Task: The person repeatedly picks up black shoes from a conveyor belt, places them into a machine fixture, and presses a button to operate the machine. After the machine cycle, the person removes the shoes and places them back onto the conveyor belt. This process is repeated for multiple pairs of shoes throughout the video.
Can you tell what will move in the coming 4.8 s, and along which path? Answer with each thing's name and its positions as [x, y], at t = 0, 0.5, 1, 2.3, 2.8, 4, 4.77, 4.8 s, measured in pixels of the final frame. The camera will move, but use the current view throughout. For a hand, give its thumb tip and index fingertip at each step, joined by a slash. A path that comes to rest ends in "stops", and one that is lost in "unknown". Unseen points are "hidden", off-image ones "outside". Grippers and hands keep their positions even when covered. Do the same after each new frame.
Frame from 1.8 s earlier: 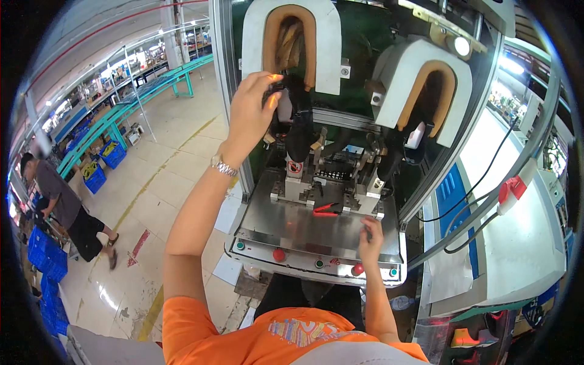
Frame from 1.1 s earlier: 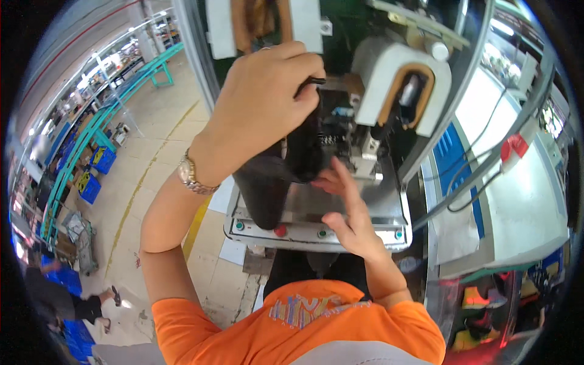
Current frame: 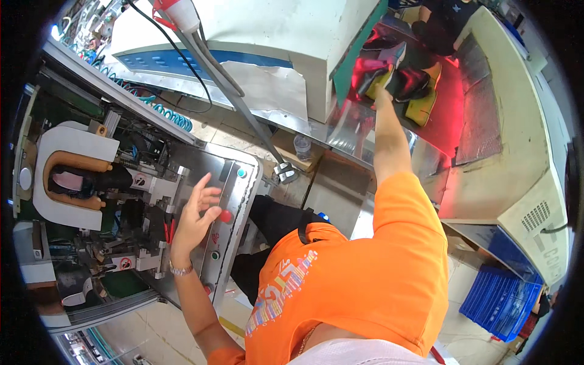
black leather ankle boot: [370, 75] [367, 63] [367, 63] [367, 63] [367, 63] hidden hidden hidden
left hand: [218, 209]/[210, 178] [225, 233]/[222, 224] [235, 220]/[232, 214] [235, 214]/[228, 209] [233, 217]/[225, 211] [238, 216]/[233, 213] stops
right hand: [375, 84]/[383, 96] [374, 155]/[376, 146] [372, 151]/[371, 146] [358, 83]/[355, 78] [360, 90]/[356, 86] [245, 155]/[245, 154] stops

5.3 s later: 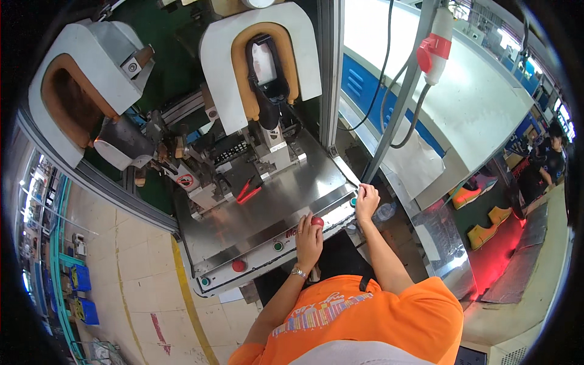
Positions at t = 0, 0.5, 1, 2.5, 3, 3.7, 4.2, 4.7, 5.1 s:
black leather ankle boot: [267, 84] [267, 84] [267, 84] [282, 96] [367, 169] [424, 258] [459, 240] [497, 199] [486, 192]
black leather ankle boot: hidden hidden hidden hidden hidden hidden [509, 230] [509, 230] [489, 243]
left hand: [320, 230]/[319, 228] [321, 230]/[319, 228] [322, 230]/[320, 227] [346, 189]/[296, 167] [387, 202]/[353, 170] [377, 238]/[380, 241] [342, 239]/[340, 236] [337, 238]/[334, 234] [334, 241]/[335, 240]
right hand: [362, 188]/[361, 186] [362, 188]/[361, 187] [366, 186]/[365, 184] [328, 96]/[322, 80] [371, 190]/[384, 160] [441, 245]/[441, 243] [480, 229]/[480, 223] [506, 199]/[508, 203] [480, 259]/[480, 262]

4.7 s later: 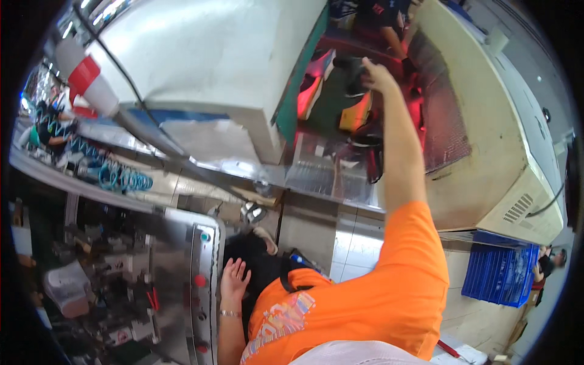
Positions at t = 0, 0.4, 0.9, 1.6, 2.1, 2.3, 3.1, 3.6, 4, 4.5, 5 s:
black leather ankle boot: [353, 73] [333, 78] stops
black leather ankle boot: [368, 135] [374, 132] [369, 121] [139, 317] [79, 274] [84, 277] [71, 285] [76, 290] [65, 284] stops
left hand: [232, 266]/[231, 260] [233, 269]/[235, 264] [239, 264]/[240, 257] [129, 308]/[120, 293] [69, 289]/[64, 284] [95, 316]/[78, 323] [135, 296]/[104, 285] [136, 305]/[111, 290] [181, 299]/[164, 287] [208, 296]/[196, 286] [212, 304]/[208, 296]
right hand: [360, 68]/[367, 67] [387, 138]/[391, 138] [388, 115]/[389, 115] [143, 252]/[135, 243] [71, 239]/[71, 240] [107, 250]/[106, 253] [121, 242]/[121, 250] [118, 252]/[120, 261] [190, 226]/[190, 209] [212, 227]/[202, 205] [377, 157]/[386, 153]

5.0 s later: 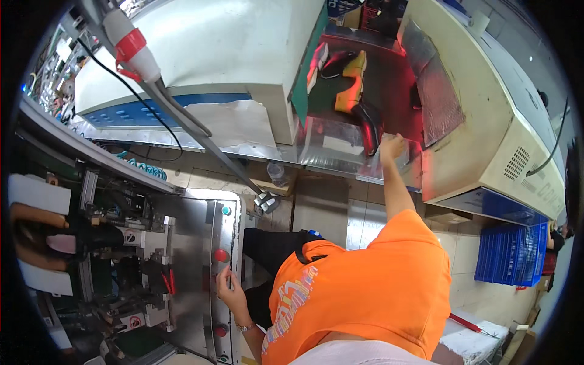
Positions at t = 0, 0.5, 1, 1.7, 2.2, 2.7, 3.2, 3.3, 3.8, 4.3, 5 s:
black leather ankle boot: [370, 125] [369, 124] [372, 122] [184, 299] [112, 337] [96, 315] [101, 321] [99, 322] [95, 325] stops
left hand: [232, 275]/[229, 266] [245, 251]/[242, 242] [255, 246]/[252, 236] [198, 333]/[186, 289] [114, 364]/[107, 356] [94, 339]/[89, 336] [104, 349]/[98, 348] [105, 364]/outside [128, 356]/[109, 351] [138, 356]/[116, 348] [131, 354]/[113, 349]
right hand: [387, 136]/[395, 133] [376, 135]/[381, 135] [379, 114]/[376, 112] [195, 270]/[183, 268] [97, 328]/[96, 327] [74, 307]/[74, 308] [90, 304]/[93, 306] [113, 306]/[118, 310] [122, 296]/[127, 300] stops

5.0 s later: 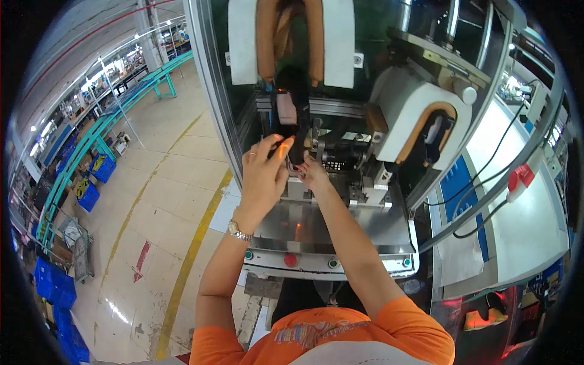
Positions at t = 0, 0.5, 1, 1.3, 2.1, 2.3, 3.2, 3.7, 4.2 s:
black leather ankle boot: [292, 111] [291, 113] [295, 108] [289, 109] [302, 123] stops
left hand: [281, 166]/[290, 142] [266, 205]/[264, 189] [289, 160]/[291, 137] [288, 163]/[288, 139] [237, 253]/[225, 244] [237, 248]/[226, 242] [228, 253]/[220, 248] [299, 234]/[296, 223] [378, 241]/[386, 236]
right hand: [304, 150]/[300, 156] [307, 160]/[304, 162] [302, 156]/[301, 157] [303, 156]/[301, 157] [417, 246]/[419, 246] [408, 254]/[414, 253] [414, 258]/[416, 255] [466, 202]/[475, 192] [481, 162]/[484, 152]

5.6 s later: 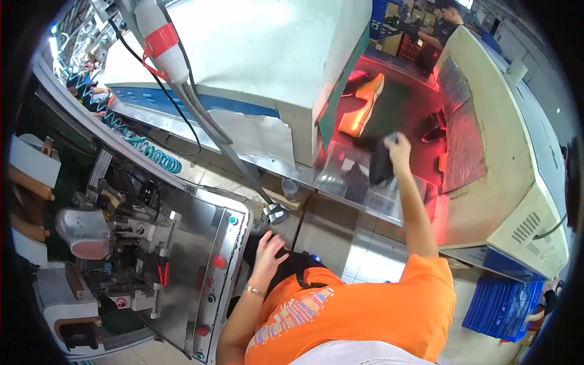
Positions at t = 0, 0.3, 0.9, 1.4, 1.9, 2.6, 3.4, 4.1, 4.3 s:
black leather ankle boot: [380, 157] [373, 68] [361, 75] [361, 75] [361, 75] [361, 75] hidden hidden hidden
black leather ankle boot: hidden hidden hidden hidden [375, 135] [379, 131] [240, 237] [86, 236] [98, 230]
left hand: [279, 237]/[274, 228] [254, 242]/[250, 234] [254, 245]/[249, 236] [232, 247]/[218, 238] [235, 252]/[221, 245] [230, 255]/[222, 247] [240, 228]/[222, 203] [79, 246]/[82, 240] [91, 239]/[92, 235]
right hand: [386, 140]/[388, 135] [388, 70]/[396, 76] [360, 174]/[361, 167] [240, 192]/[241, 186] [277, 195]/[275, 190] [381, 119]/[380, 121] [302, 202]/[297, 183] [88, 180]/[86, 186] [100, 180]/[96, 185]

